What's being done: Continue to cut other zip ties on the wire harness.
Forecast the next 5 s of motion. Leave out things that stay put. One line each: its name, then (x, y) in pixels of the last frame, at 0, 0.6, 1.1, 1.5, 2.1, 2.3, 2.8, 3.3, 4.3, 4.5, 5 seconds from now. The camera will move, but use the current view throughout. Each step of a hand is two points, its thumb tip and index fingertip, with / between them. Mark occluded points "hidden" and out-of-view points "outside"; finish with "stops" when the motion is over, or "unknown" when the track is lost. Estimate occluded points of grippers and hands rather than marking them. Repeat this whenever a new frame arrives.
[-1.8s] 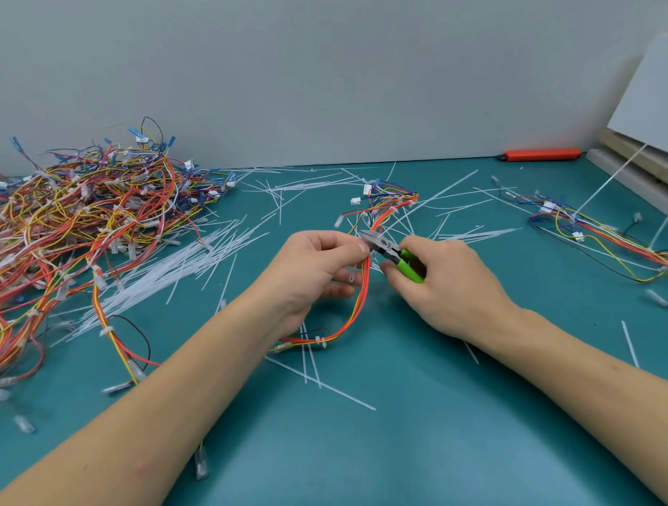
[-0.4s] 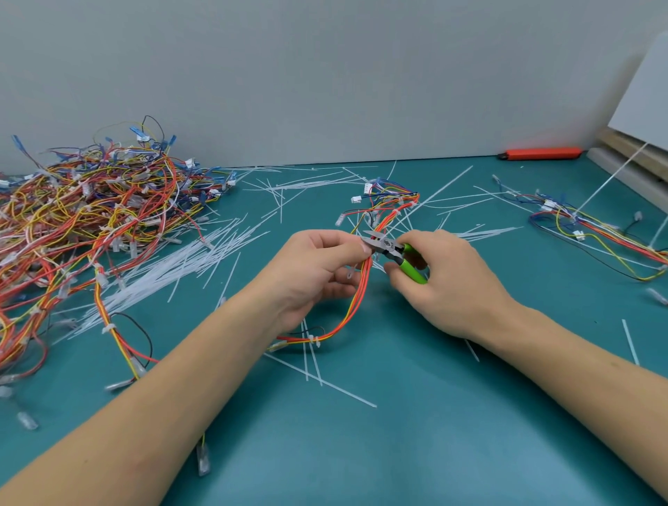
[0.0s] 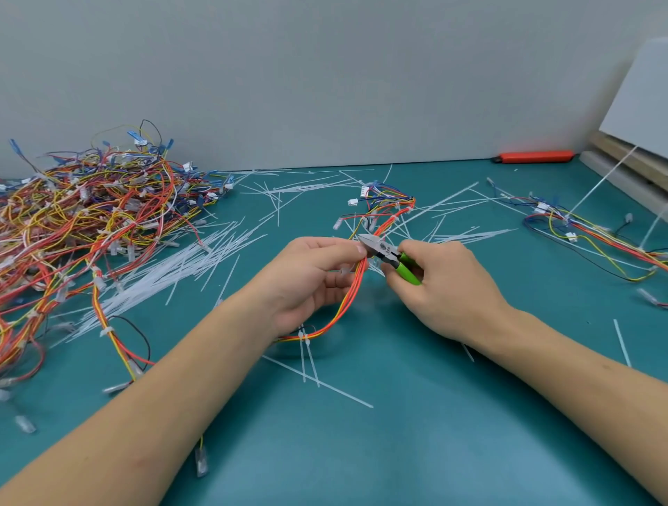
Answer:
right hand: (385, 266)/(419, 280) (384, 268)/(421, 279) (381, 266)/(388, 266) (383, 266)/(390, 266) (382, 260)/(403, 271) (387, 259)/(417, 276) (382, 259)/(408, 273) (383, 260)/(403, 270) (382, 260)/(406, 274) (385, 258)/(416, 275) (381, 260)/(400, 272)

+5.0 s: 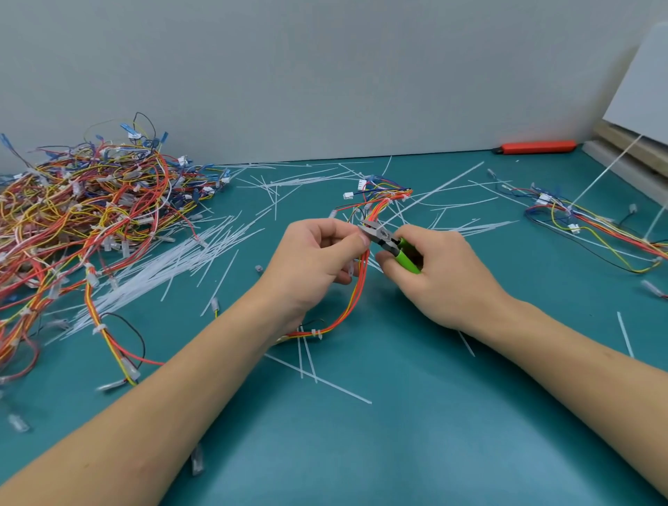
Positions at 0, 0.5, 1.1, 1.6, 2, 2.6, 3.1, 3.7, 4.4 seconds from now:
right hand: (380, 254)/(399, 266) (382, 253)/(409, 267) (384, 251)/(418, 271) (381, 251)/(412, 269) (383, 250)/(416, 268) (384, 248)/(419, 268) (381, 252)/(402, 264) (381, 253)/(396, 259) (385, 252)/(401, 261)

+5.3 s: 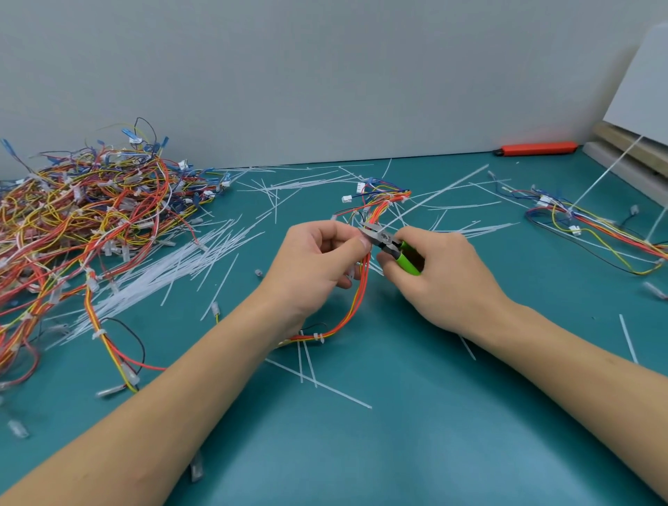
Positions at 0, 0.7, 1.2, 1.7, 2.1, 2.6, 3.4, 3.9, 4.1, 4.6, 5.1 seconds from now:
right hand: (382, 256)/(399, 267) (382, 255)/(397, 265) (382, 253)/(409, 269) (381, 254)/(416, 270) (380, 259)/(399, 267) (382, 256)/(418, 273) (384, 254)/(418, 273) (381, 257)/(401, 269) (385, 254)/(418, 273) (381, 260)/(397, 266) (379, 258)/(406, 273)

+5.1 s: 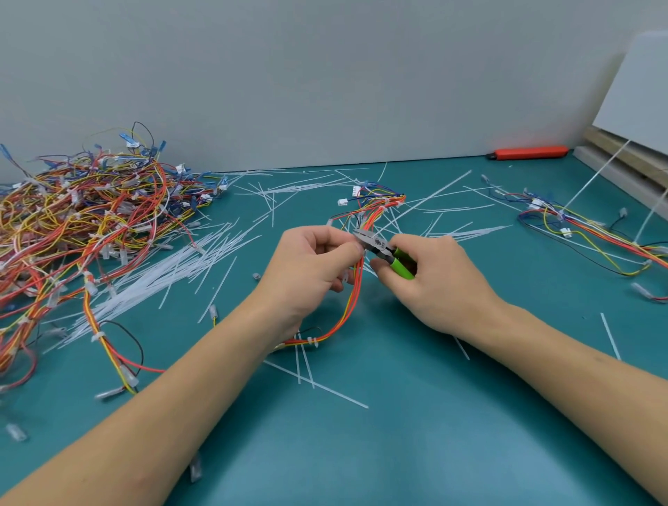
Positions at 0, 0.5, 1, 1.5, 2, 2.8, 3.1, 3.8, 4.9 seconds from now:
red, orange and yellow wire harness: (359, 267) (360, 266) (359, 267) (361, 267) (360, 267) (366, 255) (366, 256) (355, 265) (356, 266)
left hand: (362, 250)/(366, 254) (362, 248)/(366, 251) (361, 251)/(365, 255) (361, 250)/(365, 254) (358, 249)/(363, 248) (191, 175)/(218, 195) (341, 231)/(347, 242) (365, 243)/(372, 251) (360, 246)/(371, 253)
right hand: (375, 260)/(401, 274) (374, 259)/(411, 275) (375, 262)/(388, 268) (375, 260)/(399, 274) (376, 259)/(406, 275) (378, 252)/(418, 273) (377, 252)/(415, 272) (375, 260)/(398, 273) (382, 289)/(387, 241)

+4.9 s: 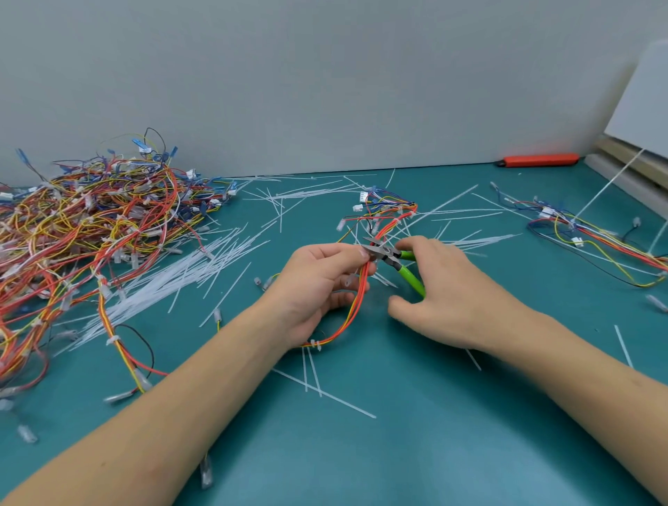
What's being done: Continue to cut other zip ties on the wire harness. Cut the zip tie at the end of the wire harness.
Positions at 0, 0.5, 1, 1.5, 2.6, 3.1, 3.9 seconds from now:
green-handled cutting pliers: (400, 266) (397, 264) (394, 261) (395, 261) (425, 233) (410, 255) (435, 222)
red, orange and yellow wire harness: (364, 273) (360, 271) (358, 267) (357, 269) (345, 269) (366, 289) (340, 267)
left hand: (369, 254)/(380, 262) (367, 250)/(377, 258) (363, 246)/(375, 254) (360, 250)/(369, 254) (359, 252)/(377, 257) (383, 261)/(387, 256) (355, 250)/(366, 251)
right hand: (390, 298)/(395, 249) (396, 275)/(406, 269) (388, 268)/(406, 272) (388, 266)/(419, 278) (401, 245)/(414, 262) (401, 262)/(408, 266) (410, 220)/(432, 247)

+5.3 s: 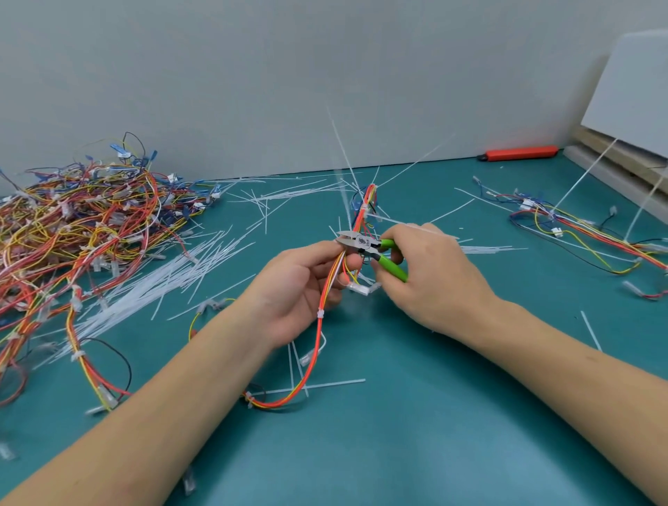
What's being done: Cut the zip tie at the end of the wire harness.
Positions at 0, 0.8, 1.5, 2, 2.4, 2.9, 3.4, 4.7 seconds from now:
red, orange and yellow wire harness: (333, 273) (336, 271) (338, 271) (337, 271) (339, 272) (339, 270) (348, 265) (350, 266)
left hand: (345, 248)/(361, 252) (348, 249)/(360, 252) (350, 253)/(358, 259) (350, 250)/(356, 255) (349, 250)/(355, 256) (352, 252)/(362, 254) (356, 239)/(364, 247) (352, 246)/(364, 238)
right hand: (375, 263)/(382, 252) (366, 265)/(396, 273) (368, 265)/(407, 280) (365, 260)/(398, 273) (365, 264)/(391, 274) (369, 266)/(407, 281) stops

